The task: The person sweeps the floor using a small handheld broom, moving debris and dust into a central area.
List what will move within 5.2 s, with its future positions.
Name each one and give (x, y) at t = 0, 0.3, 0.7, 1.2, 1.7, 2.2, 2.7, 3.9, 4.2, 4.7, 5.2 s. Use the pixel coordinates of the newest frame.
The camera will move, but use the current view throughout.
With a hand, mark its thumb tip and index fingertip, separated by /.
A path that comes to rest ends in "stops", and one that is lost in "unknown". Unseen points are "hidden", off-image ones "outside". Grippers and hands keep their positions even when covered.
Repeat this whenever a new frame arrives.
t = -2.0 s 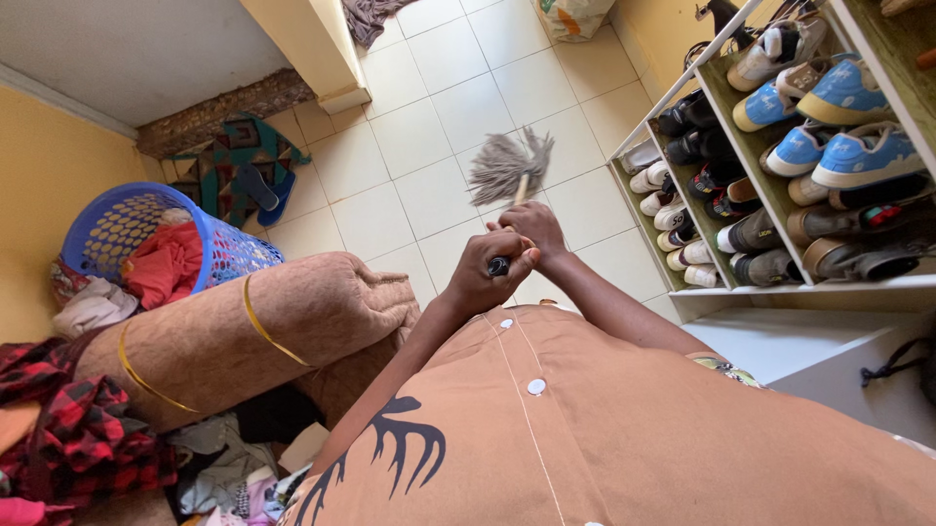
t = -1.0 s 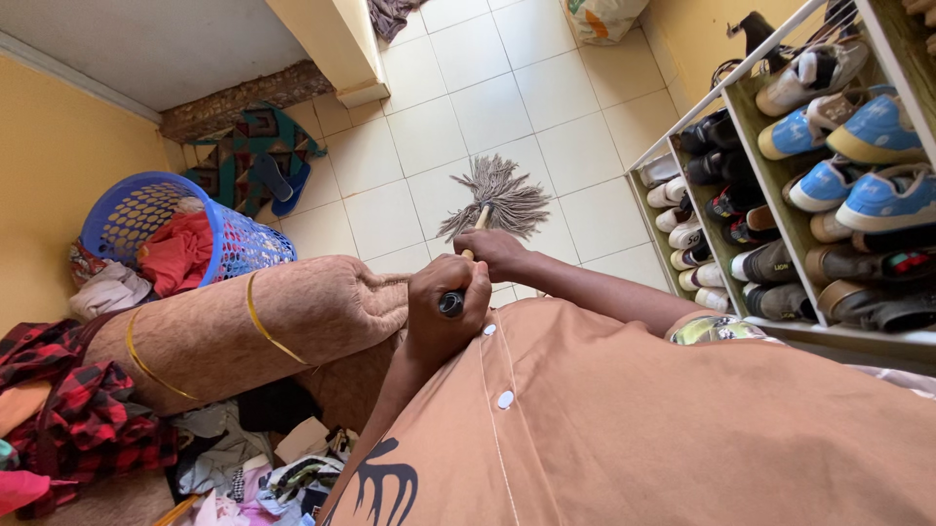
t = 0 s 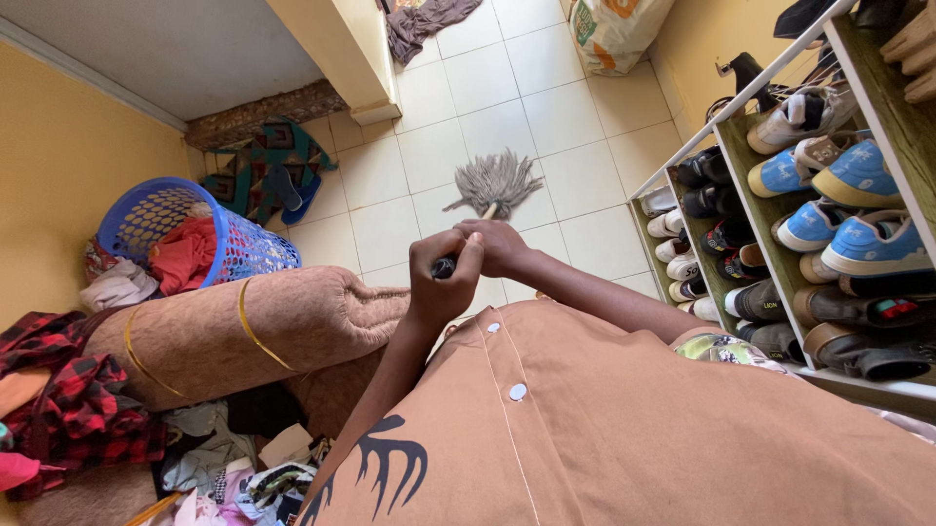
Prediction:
grey string mop with wooden handle: (493, 203) (486, 207) (483, 167) (424, 177) (343, 225) (403, 211) (521, 173) (426, 229) (485, 214) (569, 181) (501, 216)
left hand: (476, 241)/(464, 266) (471, 252)/(458, 276) (497, 259)/(476, 272) (421, 292)/(405, 307) (390, 295)/(382, 319) (474, 257)/(453, 270) (517, 246)/(497, 259) (436, 287)/(413, 312) (499, 261)/(474, 278) (513, 250)/(488, 264) (442, 252)/(425, 283)
right hand: (455, 255)/(461, 243) (452, 260)/(460, 249) (470, 235)/(476, 228) (403, 264)/(415, 261) (359, 300)/(372, 293) (413, 259)/(436, 257) (485, 228)/(498, 229) (428, 281)/(427, 274) (475, 254)/(470, 248) (517, 237)/(520, 229) (450, 259)/(455, 258)

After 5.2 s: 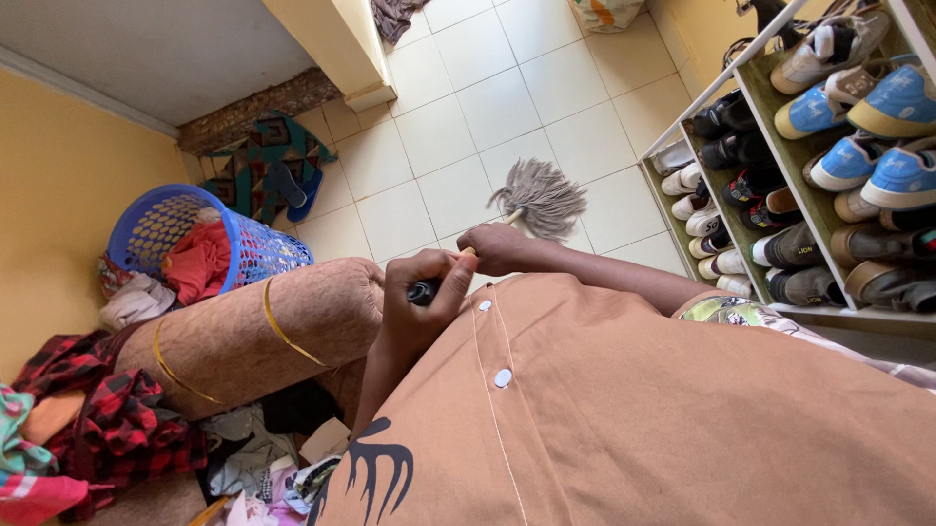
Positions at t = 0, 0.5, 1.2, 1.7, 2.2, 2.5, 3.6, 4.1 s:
grey string mop with wooden handle: (521, 212) (552, 177) (571, 152) (575, 188) (586, 140) (582, 165) (562, 176) (519, 216)
left hand: (469, 259)/(453, 293) (570, 226)/(536, 245) (550, 229)/(533, 249) (578, 213)/(574, 233) (578, 240)/(556, 255) (561, 228)/(539, 251) (545, 234)/(520, 256) (502, 242)/(500, 273)
right hand: (468, 258)/(473, 256) (515, 219)/(518, 217) (523, 226)/(520, 209) (516, 240)/(523, 233) (536, 223)/(543, 216) (531, 232)/(530, 220) (518, 236)/(518, 225) (472, 262)/(468, 256)

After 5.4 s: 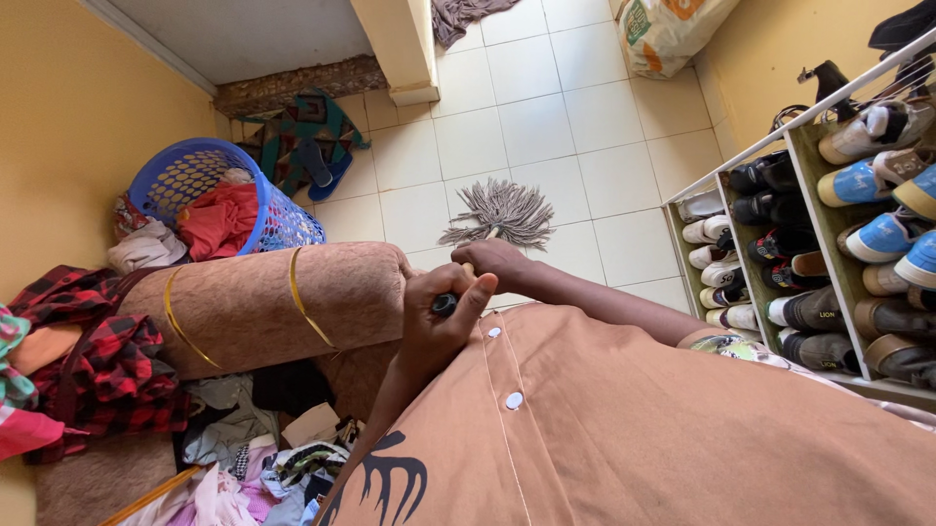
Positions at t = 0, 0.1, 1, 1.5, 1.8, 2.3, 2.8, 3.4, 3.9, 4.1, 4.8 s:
grey string mop with wooden handle: (496, 228) (494, 212) (514, 108) (519, 209) (521, 208) (637, 168) (630, 179) (460, 197) (463, 217) (509, 208) (647, 194)
left hand: (489, 280)/(466, 310) (501, 274)/(477, 299) (532, 204)/(516, 226) (527, 247)/(499, 283) (535, 248)/(510, 277) (615, 234)/(592, 246) (576, 252)/(551, 265) (458, 298)/(452, 321) (508, 273)/(489, 301) (563, 260)/(539, 283) (591, 262)/(575, 276)
right hand: (470, 280)/(473, 270) (471, 267)/(472, 258) (561, 259)/(569, 255) (495, 265)/(495, 227) (493, 265)/(490, 244) (576, 221)/(583, 219) (545, 226)/(555, 228) (427, 264)/(436, 262) (443, 268)/(464, 268) (485, 250)/(502, 252) (565, 238)/(574, 238)

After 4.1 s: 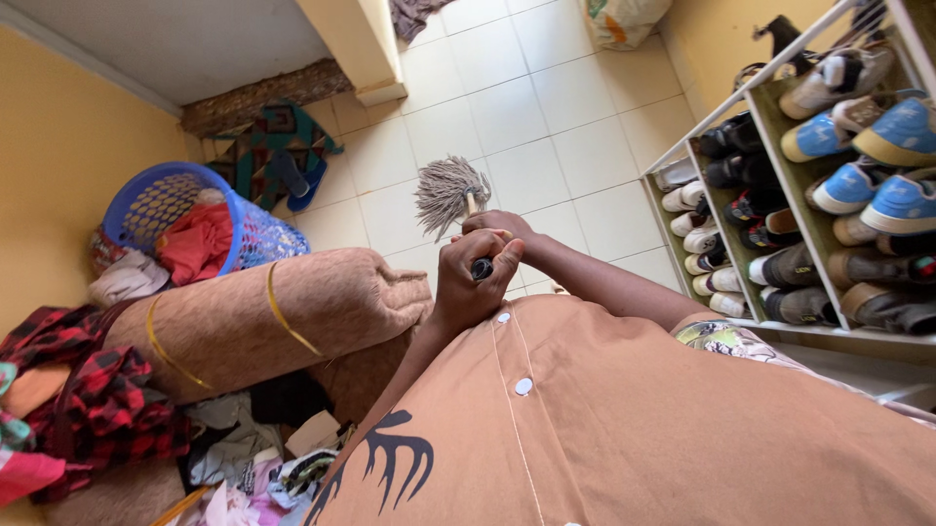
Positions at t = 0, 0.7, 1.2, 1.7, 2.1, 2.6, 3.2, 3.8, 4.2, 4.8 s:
grey string mop with wooden handle: (467, 197) (603, 168) (504, 202) (445, 224) (518, 201) (631, 193) (629, 160) (696, 58) (730, 35) (641, 75)
left hand: (517, 242)/(497, 268) (550, 241)/(537, 257) (448, 271)/(446, 295) (465, 272)/(453, 295) (539, 237)/(517, 259) (564, 232)/(538, 249) (612, 176)/(581, 195) (706, 158)/(684, 162) (693, 168)/(685, 171) (663, 171)/(649, 186)
right hand: (454, 243)/(472, 243) (534, 221)/(543, 220) (436, 256)/(452, 258) (435, 280)/(432, 272) (498, 246)/(492, 235) (555, 230)/(561, 231) (556, 201)/(563, 199) (639, 159)/(656, 138) (650, 202)/(659, 197) (573, 182)/(584, 142)

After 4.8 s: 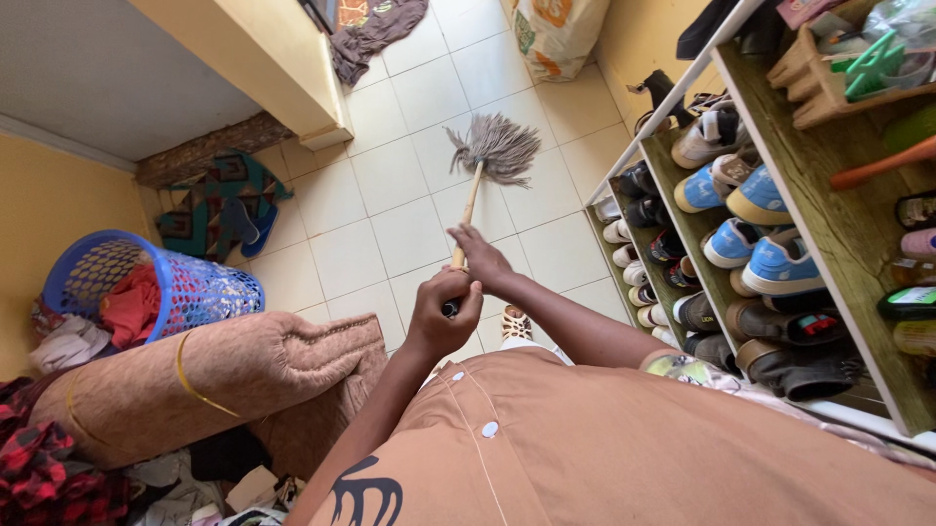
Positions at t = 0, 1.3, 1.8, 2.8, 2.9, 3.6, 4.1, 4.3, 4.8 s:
grey string mop with wooden handle: (478, 172) (398, 394) (282, 418) (564, 461) (569, 467) (395, 456) (355, 462) (392, 478) (506, 500)
left hand: (475, 285)/(461, 303) outside outside outside outside outside outside outside outside
right hand: (447, 265)/(457, 224) (351, 418)/(373, 411) (297, 450)/(325, 435) (490, 459)/(510, 455) (491, 464)/(509, 458) (357, 457)/(382, 455) (336, 476)/(367, 468) (371, 475)/(386, 468) (459, 471)/(469, 466)

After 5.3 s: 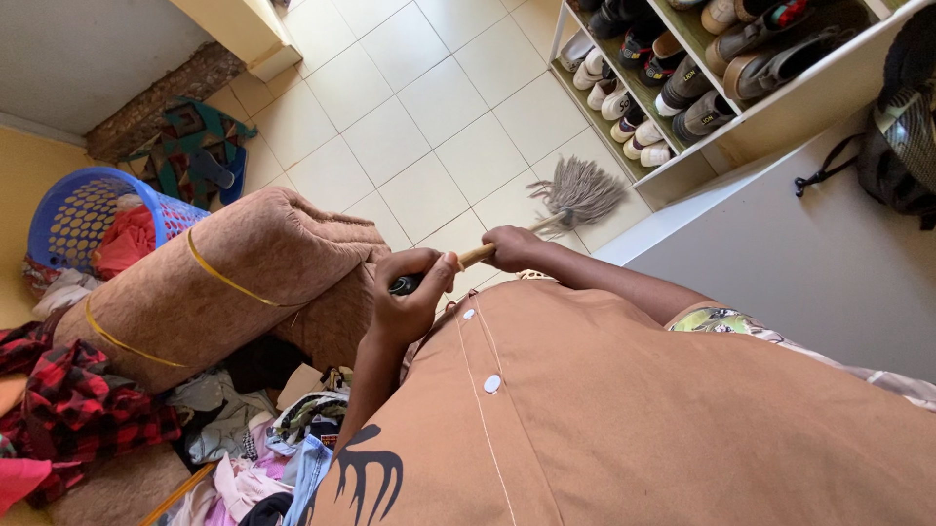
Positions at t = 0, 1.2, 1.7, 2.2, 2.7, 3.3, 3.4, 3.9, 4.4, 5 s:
grey string mop with wooden handle: (560, 216) (494, 233) (476, 225) (461, 88) outside (446, 83) (451, 69) outside (368, 5) (207, 77)
left hand: (451, 257)/(455, 277) (461, 284)/(463, 318) (489, 308)/(483, 326) (491, 211)/(479, 227) (458, 113)/(449, 134) (448, 83)/(446, 124) (453, 76)/(450, 113) (457, 75)/(448, 98) (334, 81)/(329, 104) (236, 106)/(242, 138)
right hand: (481, 259)/(491, 256) (450, 282)/(457, 276) (447, 276)/(465, 271) (486, 211)/(473, 173) (470, 154)/(476, 122) (434, 173)/(435, 159) (435, 158)/(438, 146) (462, 94)/(460, 78) (359, 107)/(375, 111) (261, 169)/(280, 165)

